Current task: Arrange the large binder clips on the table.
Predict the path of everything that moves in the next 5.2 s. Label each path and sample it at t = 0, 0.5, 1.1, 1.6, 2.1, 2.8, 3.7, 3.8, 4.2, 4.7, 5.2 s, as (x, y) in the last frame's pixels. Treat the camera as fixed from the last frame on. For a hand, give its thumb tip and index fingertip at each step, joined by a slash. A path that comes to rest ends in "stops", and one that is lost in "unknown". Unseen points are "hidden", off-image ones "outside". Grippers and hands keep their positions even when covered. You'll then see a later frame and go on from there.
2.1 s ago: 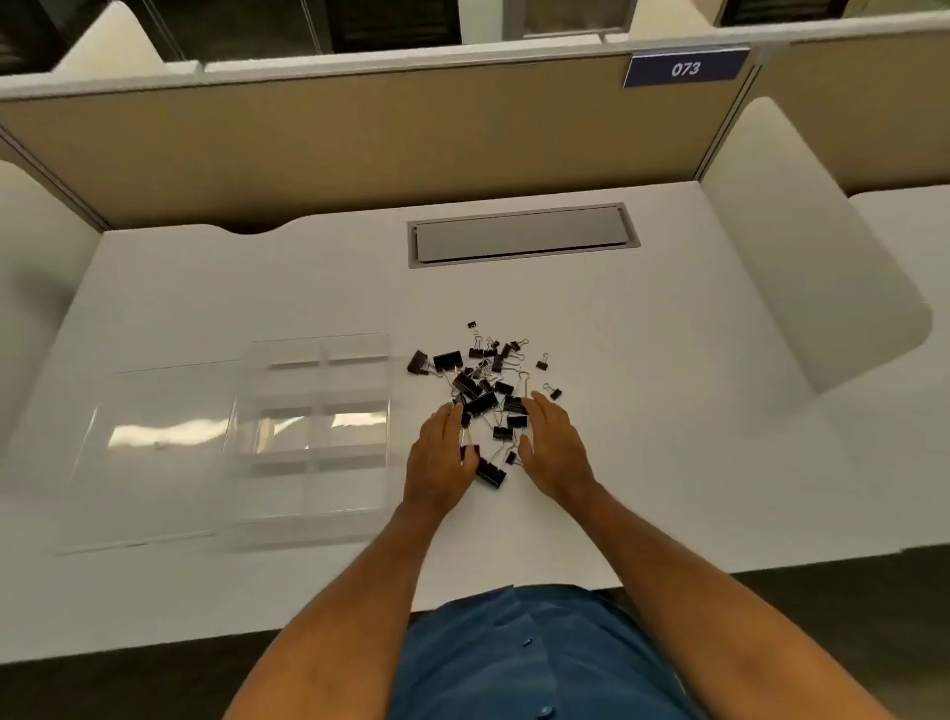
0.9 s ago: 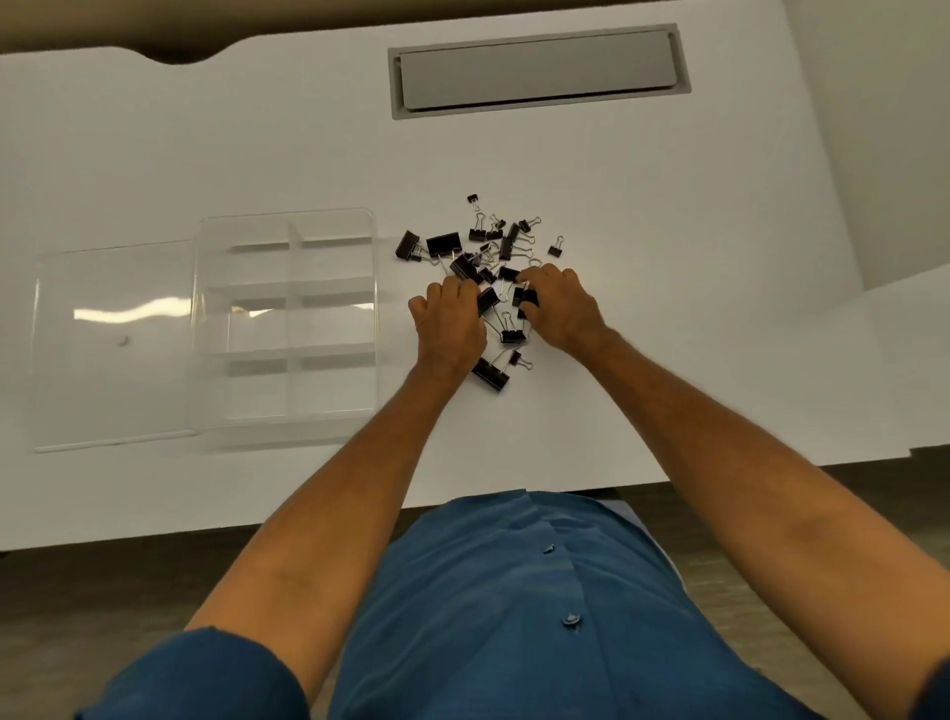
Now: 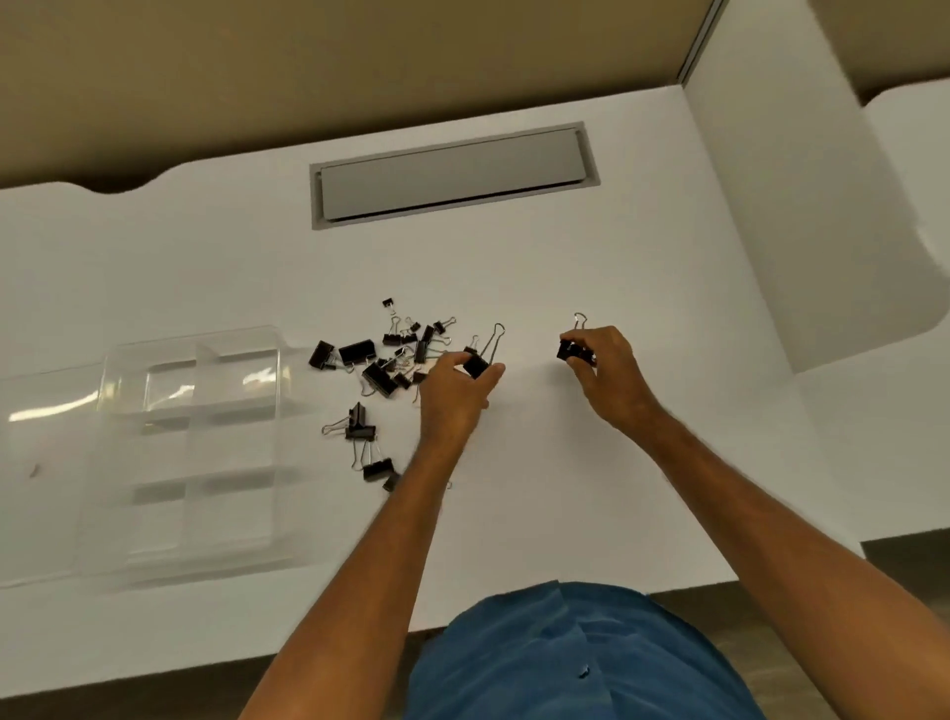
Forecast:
large black binder clip: (475, 364) (554, 321) (561, 326) (559, 321) (547, 321) stops
large black binder clip: (574, 350) (595, 322) (586, 322) stops
large black binder clip: (358, 352) (358, 352) (358, 352) (358, 352) (358, 352) (363, 347) (367, 346) (359, 350) (350, 484) (361, 532) (381, 557)
large black binder clip: (392, 482) (392, 482) (392, 482) (392, 482) (392, 482) (392, 482) (392, 482) (392, 482) (398, 483) (408, 489) (441, 482)
large black binder clip: (380, 380) (380, 380) (380, 380) (380, 380) (380, 380) (380, 380) (390, 377) (399, 390) (407, 479) (413, 494) (455, 486)
left hand: (505, 357)/(481, 356) (574, 310)/(528, 325) (554, 336)/(555, 319) (554, 329)/(555, 318) (534, 342)/(530, 319) (351, 359)/(353, 334) (358, 359)/(354, 341) (355, 366)/(349, 342) (344, 469)/(336, 468) (358, 522)/(339, 508) (388, 580)/(377, 513)
right hand: (578, 358)/(569, 336) (611, 323)/(589, 311) (596, 329)/(586, 310) (589, 326)/(581, 310) (587, 336)/(588, 301) (406, 389)/(398, 356) (396, 399)/(395, 364) (408, 417)/(399, 377) (393, 501)/(402, 473) (414, 503)/(401, 476) (442, 500)/(435, 463)

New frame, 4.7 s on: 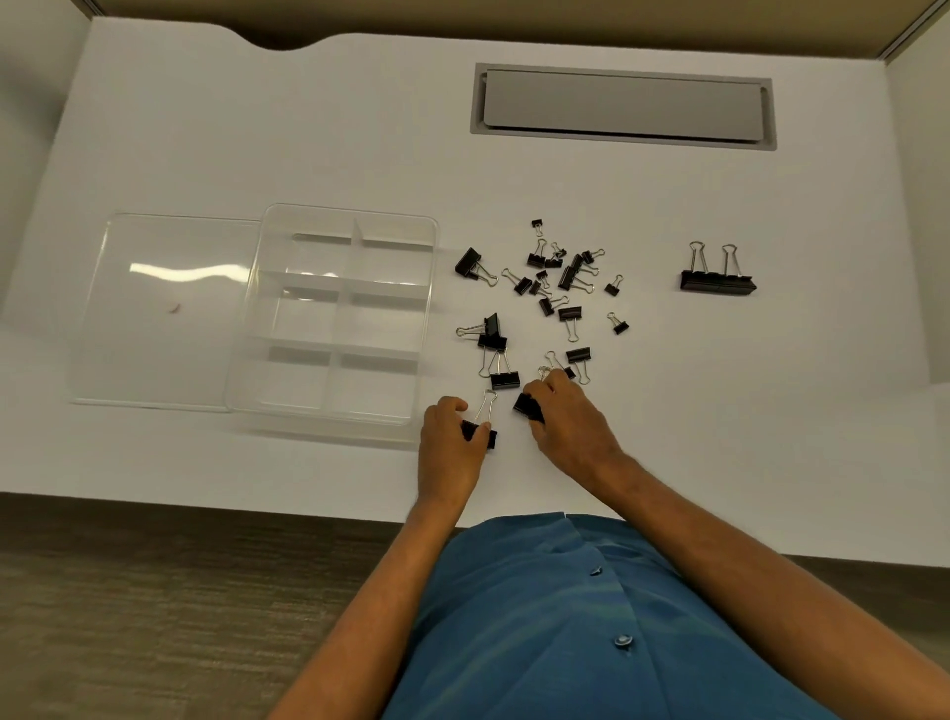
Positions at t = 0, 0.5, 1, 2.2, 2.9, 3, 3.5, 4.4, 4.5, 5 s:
large black binder clip: (479, 435) (494, 462) (588, 435) (767, 288) stops
large black binder clip: (528, 407) (576, 404) (711, 379) (808, 298) stops
large black binder clip: (537, 411) (594, 410) (729, 385) (817, 303) (827, 290) (844, 295) (823, 307) (833, 301) stops
left hand: (485, 424)/(466, 408) (501, 484)/(501, 421) (591, 448)/(579, 429) (766, 293)/(756, 275) (764, 298)/(753, 278) (763, 298)/(753, 278) (765, 298)/(754, 279) (767, 301)/(759, 269) (767, 305)/(759, 274) (634, 340)/(625, 317)
right hand: (536, 420)/(528, 393) (580, 420)/(577, 385) (712, 394)/(715, 358) (837, 309)/(817, 285) (840, 301)/(839, 268) (853, 306)/(854, 272) (826, 313)/(828, 286) (831, 305)/(847, 276) (833, 307)/(847, 280) (715, 351)/(716, 324)

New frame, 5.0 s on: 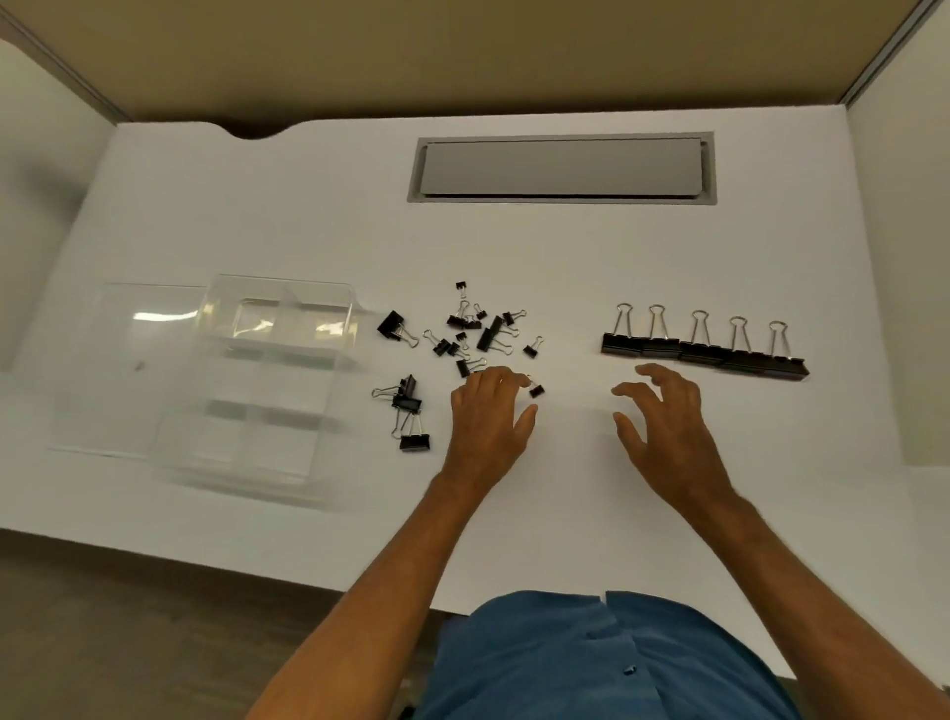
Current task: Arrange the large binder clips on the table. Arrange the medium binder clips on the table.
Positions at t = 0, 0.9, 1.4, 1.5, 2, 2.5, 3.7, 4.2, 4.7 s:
medium black binder clip: (407, 386) (404, 386) (385, 393) (385, 404) (397, 456) (405, 453) (485, 436) (600, 426) (610, 424)
medium black binder clip: (407, 404) (407, 404) (407, 404) (407, 404) (407, 404) (436, 414) (600, 425) (637, 427) (639, 429)
medium black binder clip: (414, 442) (414, 442) (420, 459) (425, 460) (439, 451) (459, 408) (623, 423) (655, 429) (667, 426)
left hand: (530, 409)/(523, 384) (416, 395)/(400, 373) (383, 398)/(389, 374) (380, 412)/(388, 390) (393, 467)/(398, 450) (394, 463)/(402, 447) (484, 443)/(494, 429) (590, 436)/(603, 418) (625, 446)/(616, 413)
right hand: (620, 423)/(621, 393) (441, 442)/(436, 405) (424, 471)/(410, 449) (430, 474)/(418, 453) (426, 465)/(425, 444) (457, 422)/(444, 403) (591, 439)/(620, 431) (633, 441)/(664, 428) (692, 450)/(676, 411)

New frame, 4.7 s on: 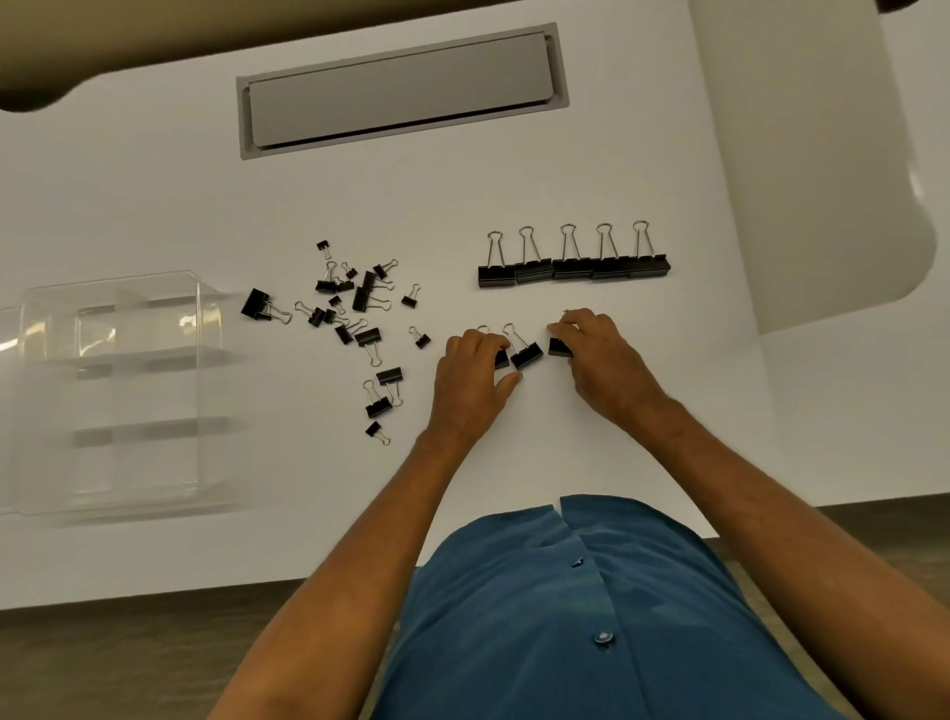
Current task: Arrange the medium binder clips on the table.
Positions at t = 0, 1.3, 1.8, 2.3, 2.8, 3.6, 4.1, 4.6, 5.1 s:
medium black binder clip: (257, 304) (257, 304) (257, 304) (259, 297) (272, 314) (474, 363) (479, 356) (497, 363) (525, 351)
medium black binder clip: (500, 358) (517, 354) (504, 359) (504, 359) (504, 359) (504, 359) (509, 361) (519, 365) (547, 352)
medium black binder clip: (527, 356) (535, 356) (527, 356) (518, 357) (518, 357) (535, 358) (559, 350) (552, 355) (577, 351)
medium black binder clip: (560, 346) (562, 350) (584, 349) (584, 349) (584, 349) (582, 350) (581, 350) (574, 356) (600, 350)
left hand: (516, 376)/(503, 346) (520, 365)/(519, 348) (394, 360)/(391, 336) (263, 337)/(261, 290) (257, 336)/(262, 320) (489, 357)/(466, 359) (491, 358)/(464, 337) (505, 375)/(502, 353) (531, 361)/(526, 346)
right hand: (579, 365)/(559, 331) (551, 362)/(551, 348) (491, 365)/(487, 346) (409, 389)/(403, 356) (410, 390)/(404, 357) (533, 368)/(531, 349) (567, 368)/(570, 330) (566, 366)/(561, 342) (591, 357)/(583, 339)

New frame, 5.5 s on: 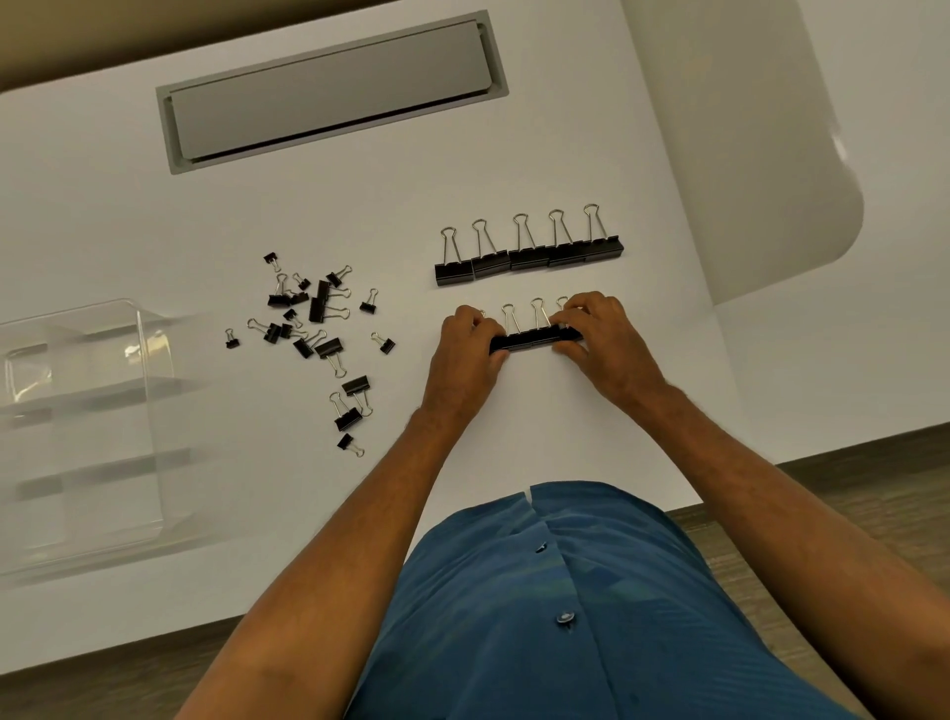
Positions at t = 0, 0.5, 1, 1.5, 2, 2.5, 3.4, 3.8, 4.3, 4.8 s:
smaller black binder clip: (347, 420) (347, 420) (347, 420) (347, 420) (327, 420) (346, 421) (498, 408) stops
smaller black binder clip: (355, 386) (355, 386) (355, 386) (355, 386) (353, 384) (414, 400) (523, 403) stops
left hand: (503, 352)/(497, 336) (504, 353)/(498, 338) (474, 372)/(466, 344) (353, 419)/(344, 398) (328, 423)/(329, 406) (349, 425)/(350, 405) (501, 411)/(500, 398) (504, 408)/(503, 398) (490, 382)/(479, 353) (497, 357)/(488, 333)
right hand: (560, 348)/(560, 318) (556, 345)/(559, 324) (550, 354)/(557, 320) (424, 396)/(411, 373) (398, 411)/(346, 388) (409, 421)/(415, 391) (525, 418)/(523, 399) (524, 414)/(523, 396) (583, 357)/(578, 326) (567, 339)/(559, 318)

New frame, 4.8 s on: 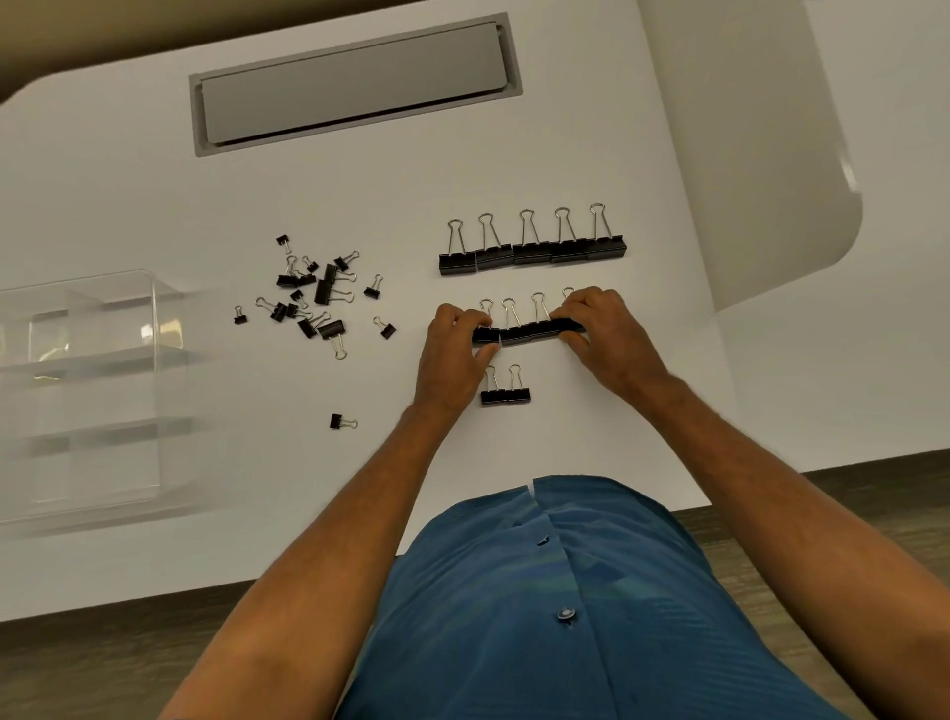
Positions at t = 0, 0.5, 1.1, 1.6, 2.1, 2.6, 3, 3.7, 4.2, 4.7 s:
smaller black binder clip: (324, 292) (324, 292) (324, 292) (324, 292) (324, 292) (324, 292) (324, 292) (325, 289) (383, 286) (396, 316)
left hand: (494, 348)/(487, 324) (496, 338)/(485, 321) (498, 335)/(483, 319) (496, 334)/(482, 319) (478, 341)/(462, 318) (308, 312)/(304, 301) (275, 285)/(270, 270) (281, 302)/(272, 289) (324, 342)/(318, 321) (318, 340)/(320, 332)
right hand: (565, 334)/(558, 313) (562, 327)/(557, 306) (565, 330)/(561, 308) (561, 331)/(558, 309) (552, 336)/(553, 304) (410, 312)/(398, 293) (322, 303)/(319, 270) (324, 305)/(319, 280) (374, 295)/(375, 275) (394, 318)/(383, 303)

